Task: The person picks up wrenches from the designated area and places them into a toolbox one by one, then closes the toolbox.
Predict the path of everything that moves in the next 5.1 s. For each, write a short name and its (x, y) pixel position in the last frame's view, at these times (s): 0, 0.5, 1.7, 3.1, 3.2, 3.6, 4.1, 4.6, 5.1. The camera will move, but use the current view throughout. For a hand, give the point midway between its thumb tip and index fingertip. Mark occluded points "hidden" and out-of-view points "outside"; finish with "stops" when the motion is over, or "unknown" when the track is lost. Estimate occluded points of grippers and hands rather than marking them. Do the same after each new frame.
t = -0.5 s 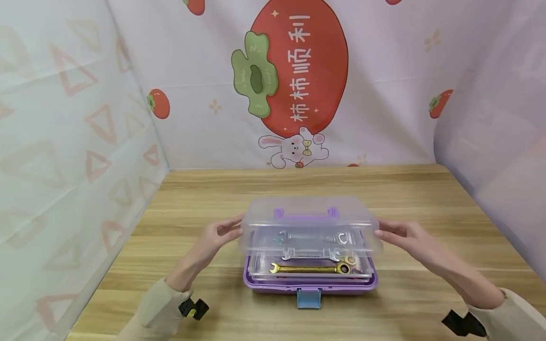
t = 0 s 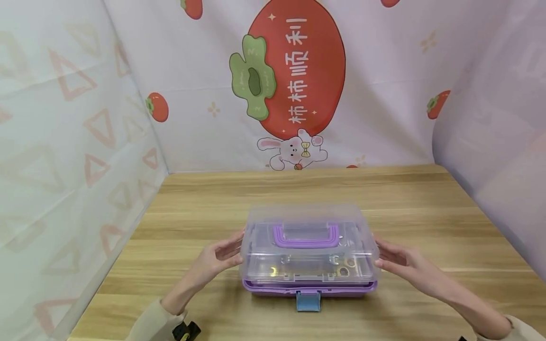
left hand: (243, 247) (245, 261) (247, 254) (248, 254) unknown
right hand: (376, 250) (376, 264) (325, 291) (309, 294) (310, 299) (310, 306) (309, 291) stops

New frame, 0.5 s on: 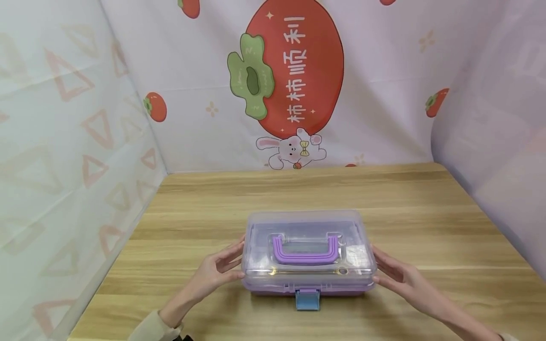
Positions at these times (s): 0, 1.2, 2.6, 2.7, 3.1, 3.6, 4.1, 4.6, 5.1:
right hand: (375, 263) (324, 291) (308, 293) (309, 298) (308, 306) (308, 290) stops

